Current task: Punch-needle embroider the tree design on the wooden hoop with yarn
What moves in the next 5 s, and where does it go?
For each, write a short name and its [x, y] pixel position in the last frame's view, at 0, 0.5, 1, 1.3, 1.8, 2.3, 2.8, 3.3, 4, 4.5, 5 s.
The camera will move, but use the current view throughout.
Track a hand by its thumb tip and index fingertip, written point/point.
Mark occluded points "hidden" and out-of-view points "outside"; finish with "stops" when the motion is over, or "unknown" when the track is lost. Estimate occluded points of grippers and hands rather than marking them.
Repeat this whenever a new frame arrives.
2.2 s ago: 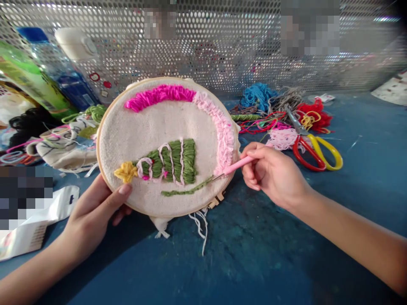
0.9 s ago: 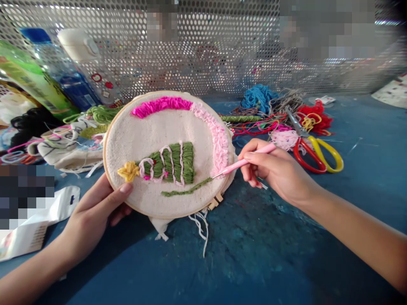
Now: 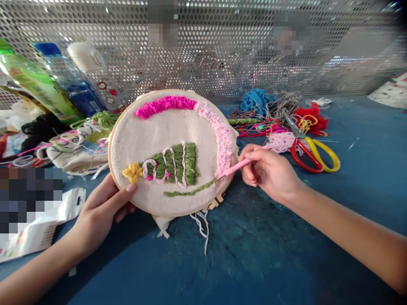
wooden embroidery hoop with fabric: [172, 153] [169, 147] [170, 145] [175, 146] [174, 151] [174, 150] [173, 150] [173, 151] [170, 155] [172, 157] [171, 151]
pink punch needle: [240, 165] [269, 176] [250, 163] [246, 162] [252, 157] [245, 161] [248, 160] [252, 158] [249, 169] [256, 156] [248, 164]
green yarn strand: hidden [304, 151] [289, 153] hidden hidden hidden hidden hidden hidden hidden [242, 141]
left hand: [138, 185]/[135, 184] [136, 192]/[131, 186] [138, 195]/[133, 191] [138, 188]/[134, 188] [138, 186]/[136, 188] [138, 187]/[134, 188] [137, 189]/[134, 190] [138, 187]/[134, 190] [138, 190]/[133, 193] [139, 187]/[135, 190] [139, 191]/[134, 193]
right hand: [247, 155]/[246, 161] [258, 171]/[254, 177] [243, 169]/[241, 177] [251, 153]/[251, 158] [254, 149]/[255, 156] [246, 155]/[245, 161] [249, 153]/[251, 159] [249, 152]/[250, 160] [239, 169]/[237, 174] [253, 146]/[250, 157] [244, 158]/[243, 166]

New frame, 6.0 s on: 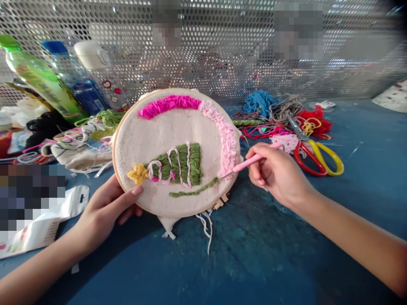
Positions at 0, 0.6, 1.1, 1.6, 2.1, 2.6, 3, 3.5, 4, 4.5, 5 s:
pink punch needle: [253, 159] [237, 181] [250, 163] [235, 179] [245, 170] [242, 175] [242, 174] [229, 198] [243, 173] [224, 201] [239, 174]
green yarn strand: [247, 140] [249, 152] [248, 143] [248, 150] [246, 144] [247, 146] [247, 146] [244, 160] [244, 146] [249, 171] hidden
right hand: [253, 150]/[249, 161] [230, 179]/[225, 184] [251, 151]/[247, 164] [230, 176]/[226, 184] [246, 159]/[242, 172] [239, 169]/[233, 179] [243, 167]/[237, 177] [221, 202]/[214, 200] [244, 163]/[242, 174] [215, 207]/[209, 202] [238, 164]/[238, 176]

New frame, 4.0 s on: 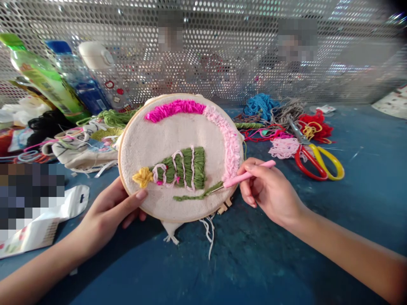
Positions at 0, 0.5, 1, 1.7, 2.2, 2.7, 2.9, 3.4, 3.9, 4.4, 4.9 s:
pink punch needle: [244, 176] [225, 204] [240, 177] [236, 186] [236, 193] [240, 187] [244, 186] [217, 207] [235, 190] [218, 204] [231, 195]
green yarn strand: [246, 149] [250, 174] hidden hidden hidden hidden hidden [248, 180] stops
left hand: [148, 192]/[145, 194] [148, 195]/[145, 196] [148, 192]/[146, 193] [149, 195]/[146, 195] [149, 197]/[148, 197] [151, 197]/[148, 196] [151, 196]/[148, 195] [152, 203]/[149, 199] [153, 200]/[152, 197] [151, 207]/[151, 206] [151, 204]/[150, 202]
right hand: [245, 166]/[243, 178] [216, 210]/[210, 205] [240, 167]/[239, 179] [231, 180]/[224, 191] [221, 197]/[215, 199] [238, 177]/[229, 189] [244, 175]/[240, 186] [211, 207]/[206, 206] [238, 180]/[234, 190] [215, 203]/[209, 207] [233, 184]/[231, 195]

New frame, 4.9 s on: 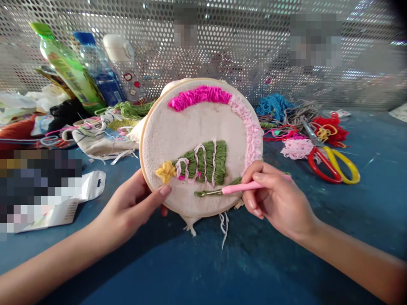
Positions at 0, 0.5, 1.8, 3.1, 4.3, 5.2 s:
wooden embroidery hoop with fabric: [201, 148] [203, 147] [203, 147] [203, 144] [202, 144] [199, 157]
pink punch needle: [249, 186] [241, 189] [244, 190] [248, 191] [250, 186] [238, 181]
green yarn strand: [271, 171] [271, 170] [274, 165] [280, 165] [282, 162] [262, 158]
left hand: [171, 189]/[169, 187] [174, 190]/[171, 190] [174, 190]/[170, 191] [173, 190]/[168, 194] [172, 189]/[165, 195] [173, 180]/[166, 185]
right hand: [251, 176]/[249, 185] [239, 182]/[235, 192] [246, 180]/[242, 190] [246, 181]/[243, 193] [249, 178]/[246, 188] [241, 176]/[235, 183]

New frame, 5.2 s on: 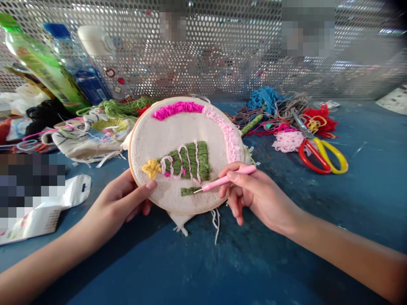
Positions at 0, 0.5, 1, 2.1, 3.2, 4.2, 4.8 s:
wooden embroidery hoop with fabric: [187, 156] [187, 155] [190, 147] [192, 169] stops
pink punch needle: [227, 179] [235, 174] [226, 180] [231, 175] [190, 156] [191, 158] [222, 204]
green yarn strand: [250, 154] [252, 152] [257, 154] [243, 149] [245, 89] [212, 145] [253, 188]
left hand: [159, 181]/[154, 186] [158, 181]/[154, 186] [157, 185]/[152, 187] [154, 181]/[138, 192] [192, 178]/[191, 182] [193, 178]/[191, 183] [152, 171]/[134, 186]
right hand: [229, 174]/[224, 181] [237, 167]/[232, 174] [224, 179]/[221, 190] [231, 171]/[227, 176] [303, 43]/[269, 74] [275, 137]/[266, 142] [212, 210]/[204, 210]

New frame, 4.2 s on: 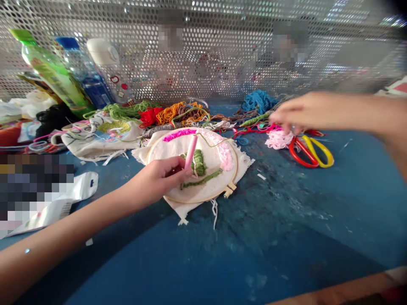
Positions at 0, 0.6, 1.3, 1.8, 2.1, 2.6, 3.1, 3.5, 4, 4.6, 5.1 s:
wooden embroidery hoop with fabric: [193, 165] [192, 165] [199, 152] [194, 156] [193, 151] [194, 154] [191, 151] [192, 147] [188, 149] stops
pink punch needle: [190, 154] [218, 191] [225, 207] [252, 210] [230, 223] [256, 202] [241, 208] [243, 198] [243, 207] [246, 184] [239, 184]
green yarn strand: [209, 142] [244, 176] [252, 186] [259, 184] [254, 186] [243, 157] [250, 177] [245, 163] [250, 171] [252, 149] [251, 149]
left hand: [192, 172]/[190, 177] [155, 167]/[139, 181] [173, 175]/[169, 174] [169, 179]/[165, 179] [168, 185]/[165, 183] [168, 180]/[165, 179] [168, 187]/[166, 185] [169, 185]/[165, 187] [167, 184]/[165, 186] stops
right hand: [264, 134]/[257, 139] [209, 197]/[202, 197] [203, 195]/[201, 195] [219, 200]/[217, 203] [206, 202]/[202, 205] [231, 197]/[223, 199] [219, 202]/[214, 206] [220, 193]/[215, 197] [223, 198]/[217, 204] [227, 182]/[225, 187] [221, 180]/[220, 187]

